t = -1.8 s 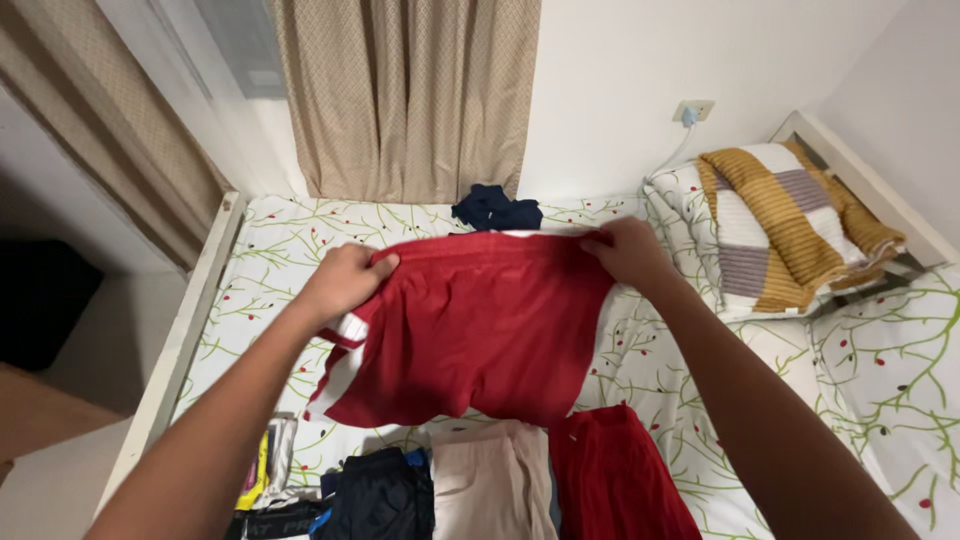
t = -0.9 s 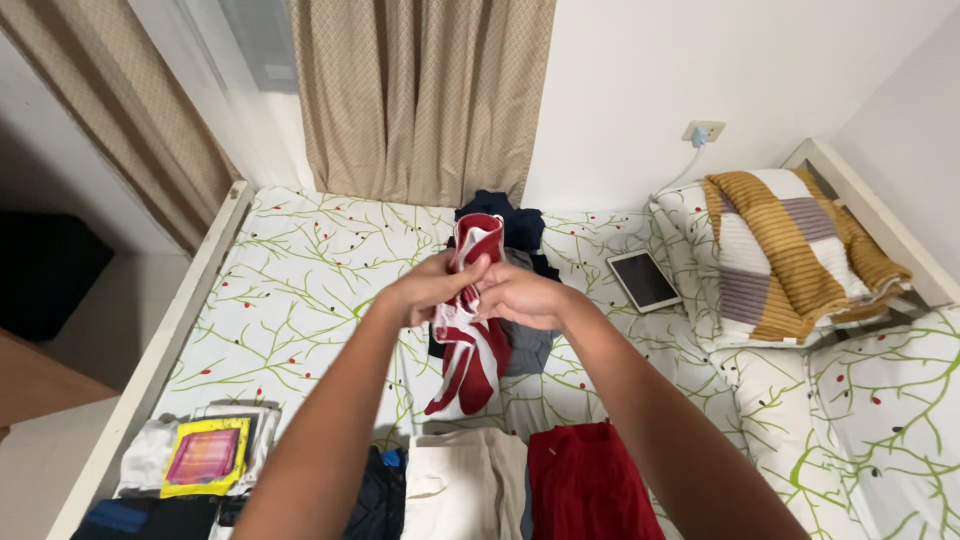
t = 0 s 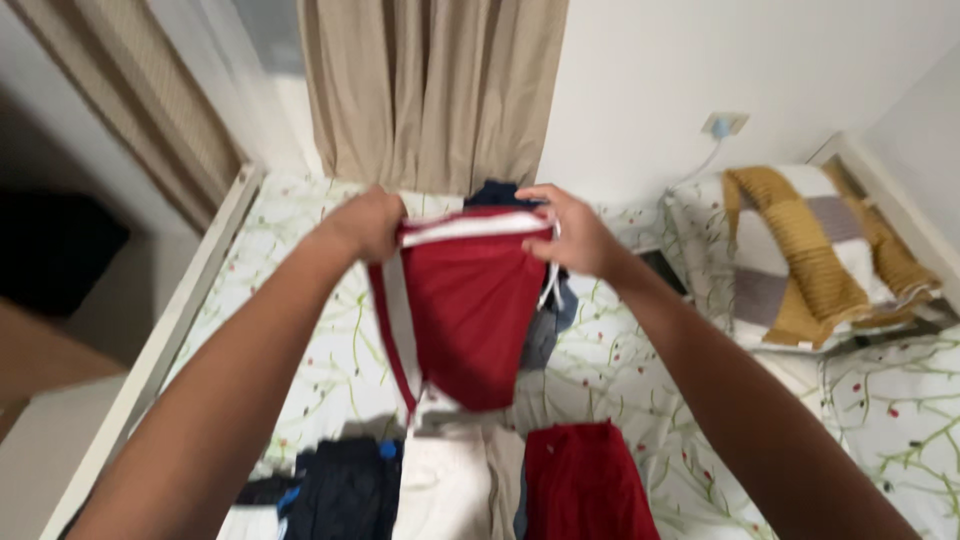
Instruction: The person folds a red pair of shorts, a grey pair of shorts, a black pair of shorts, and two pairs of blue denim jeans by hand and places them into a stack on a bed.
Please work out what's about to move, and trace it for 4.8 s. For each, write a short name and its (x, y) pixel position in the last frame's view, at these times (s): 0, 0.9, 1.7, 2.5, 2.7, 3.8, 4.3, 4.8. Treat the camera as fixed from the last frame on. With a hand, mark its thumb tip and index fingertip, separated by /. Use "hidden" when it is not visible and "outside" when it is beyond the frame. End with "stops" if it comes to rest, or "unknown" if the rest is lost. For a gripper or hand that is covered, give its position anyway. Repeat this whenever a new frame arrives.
red shorts with white stripes: (462, 307) (489, 320) (475, 376) (433, 421) (384, 426) (323, 465) (340, 464) (351, 458)
left hand: (390, 240)/(399, 230) (392, 296)/(446, 290) (413, 378)/(426, 385) (372, 444)/(379, 409) (310, 417)/(313, 407) (312, 514)/(317, 475) (347, 481)/(353, 432) (384, 351)/(390, 319)
right hand: (527, 240)/(522, 207) (552, 196)/(528, 206) (540, 355)/(528, 321) (489, 416)/(491, 389) (445, 435)/(446, 417) (339, 514)/(358, 478) (355, 471)/(361, 430) (421, 359)/(440, 336)

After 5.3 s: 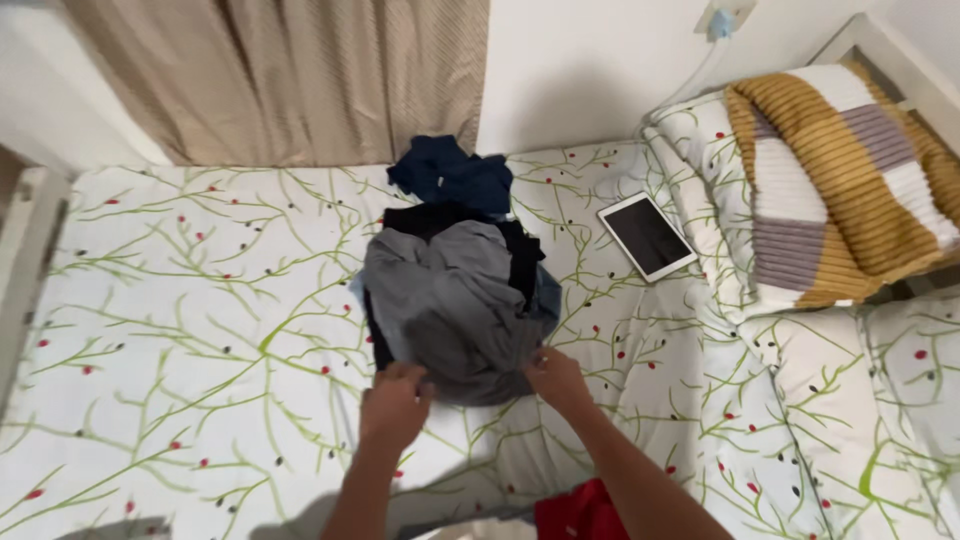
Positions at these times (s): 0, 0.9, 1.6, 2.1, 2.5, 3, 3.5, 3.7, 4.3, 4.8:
grey shorts: (450, 312) (447, 301) (452, 310) (434, 407) (366, 504) (359, 473) (427, 458) (416, 463) (419, 447) (444, 464)
left hand: (430, 391)/(419, 373) (517, 393)/(484, 341) (457, 380)/(457, 357) (328, 397)/(373, 346) (192, 444)/(217, 409) (122, 499)/(152, 415) (297, 437)/(215, 399) (210, 459)/(225, 380) (227, 440)/(238, 326) (142, 425)/(237, 417)
right hand: (527, 365)/(538, 351) (491, 366)/(489, 376) (481, 383)/(514, 348) (502, 374)/(509, 348) (469, 398)/(452, 375) (510, 361)/(515, 342) (529, 314)/(567, 328) (515, 317)/(575, 335) (551, 332)/(593, 327) (658, 313)/(641, 307)

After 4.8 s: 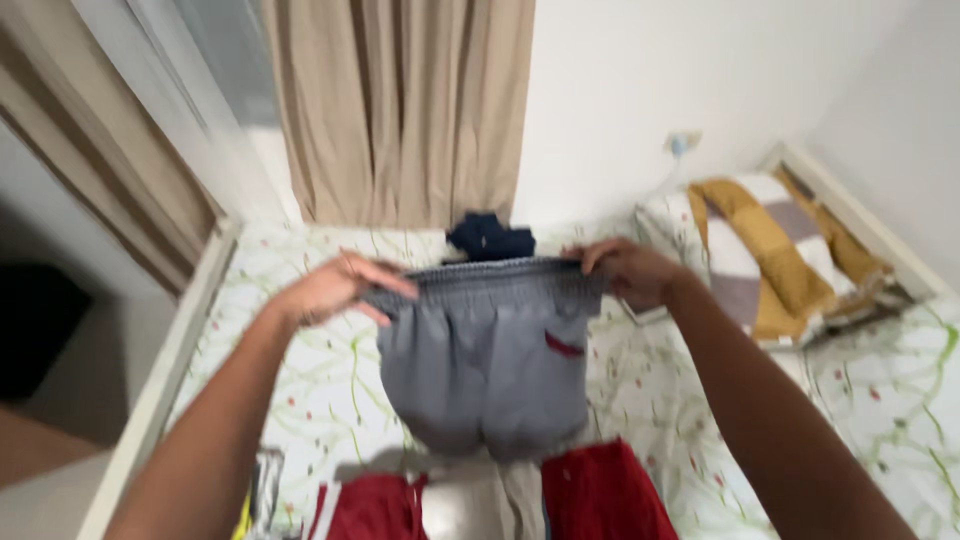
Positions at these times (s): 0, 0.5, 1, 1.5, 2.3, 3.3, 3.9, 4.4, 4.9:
grey shorts: (486, 357) (470, 359) (451, 318) (452, 313) (457, 343) (462, 345) (461, 329) (460, 323) (429, 333)
left hand: (374, 289)/(413, 288) (389, 289)/(387, 277) (376, 229)/(360, 218) (367, 221)/(361, 204) (385, 286)/(378, 274) (432, 248)/(449, 237) (442, 244)/(428, 245) (484, 278)/(443, 207) (432, 263)/(429, 230)
right hand: (597, 277)/(587, 272) (566, 256)/(563, 276) (559, 247)/(589, 226) (549, 260)/(560, 253) (564, 249)/(568, 239) (528, 223)/(504, 231) (521, 232)/(530, 242) (477, 241)/(465, 242) (501, 274)/(487, 233)

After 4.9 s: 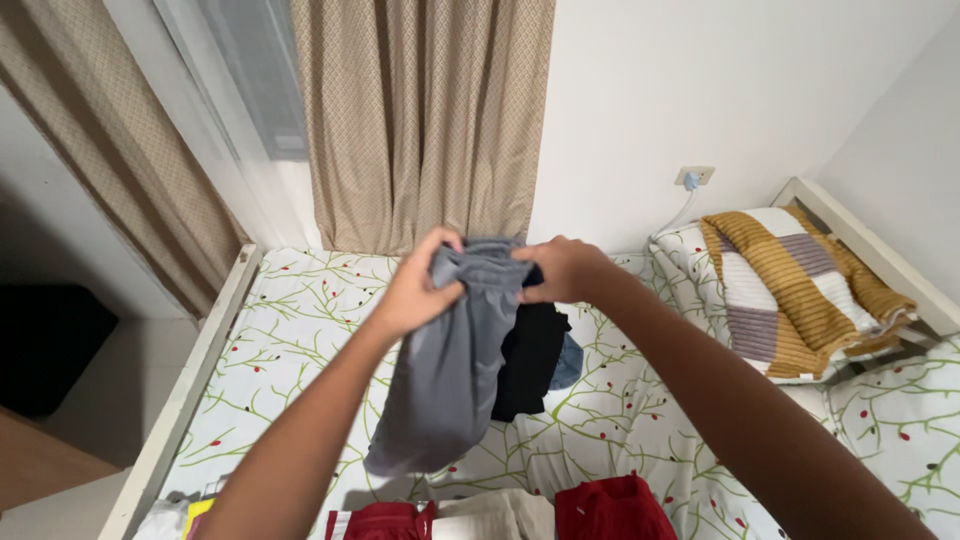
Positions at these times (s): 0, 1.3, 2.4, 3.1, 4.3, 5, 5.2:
grey shorts: (450, 357) (496, 371) (449, 457) (307, 483) outside outside (370, 506)
left hand: (456, 288)/(455, 255) (458, 259)/(492, 282) (379, 481)/(379, 458) outside/(311, 500) outside/(314, 522) (364, 504)/(360, 465) (402, 448)/(401, 414)
right hand: (523, 301)/(510, 259) (562, 352)/(516, 343) (504, 443)/(494, 418) outside/(377, 505) outside/(413, 525) (382, 538)/(403, 505) (418, 462)/(432, 448)

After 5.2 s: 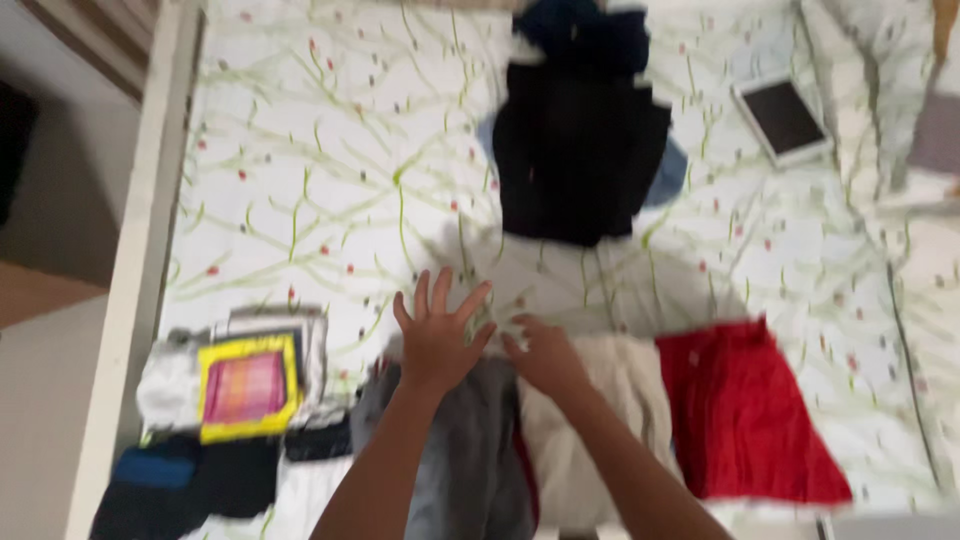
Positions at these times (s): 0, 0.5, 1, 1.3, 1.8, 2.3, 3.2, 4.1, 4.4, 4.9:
black shorts: (578, 153) (578, 153) (583, 157) (596, 144) (653, 129) (612, 199) (658, 236) (645, 175) (635, 197) (622, 122)
left hand: (490, 327)/(485, 284) (534, 222)/(517, 195) (568, 239)/(560, 209) (578, 210)/(578, 206) (678, 196)/(662, 143) (492, 110)/(492, 107) (510, 181)/(546, 184) (555, 102)/(538, 95) (632, 116)/(612, 126) (739, 81)/(690, 29)
right hand: (504, 338)/(515, 318) (623, 234)/(629, 225) (594, 261)/(597, 210) (593, 245)/(597, 226) (687, 196)/(680, 169) (784, 158)/(775, 148) (910, 112)/(853, 123) (766, 67)/(782, 78) (700, 69)/(717, 66) (682, 66)/(653, 58)

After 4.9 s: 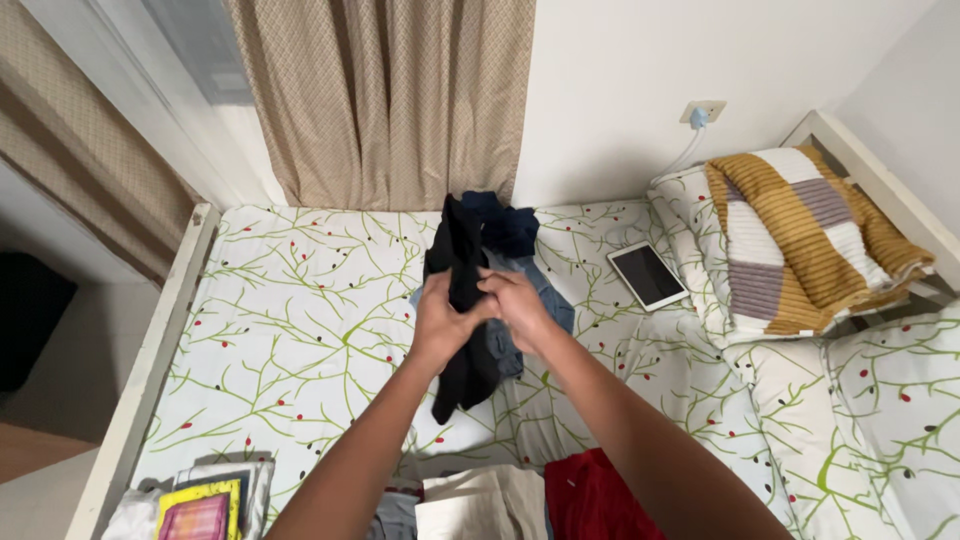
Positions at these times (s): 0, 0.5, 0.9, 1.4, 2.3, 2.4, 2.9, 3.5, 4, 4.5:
grey shorts: (394, 515) (394, 515) (394, 515) (394, 515) (394, 515) (394, 515) (394, 515) (394, 515) outside outside
black shorts: (462, 312) (457, 341) (463, 353) (479, 384) (515, 477) (517, 491) (492, 392) (477, 537) stops
left hand: (497, 304)/(469, 272) (452, 296)/(449, 262) (377, 223)/(403, 224) (444, 349)/(441, 331) (453, 473)/(459, 448) (456, 472)/(465, 443) (435, 482)/(460, 426) outside outside outside
right hand: (491, 279)/(479, 270) (512, 336)/(530, 260) (503, 339)/(495, 296) (516, 355)/(506, 327) (552, 466)/(536, 425) (553, 474)/(538, 431) (565, 450)/(505, 412) outside outside outside

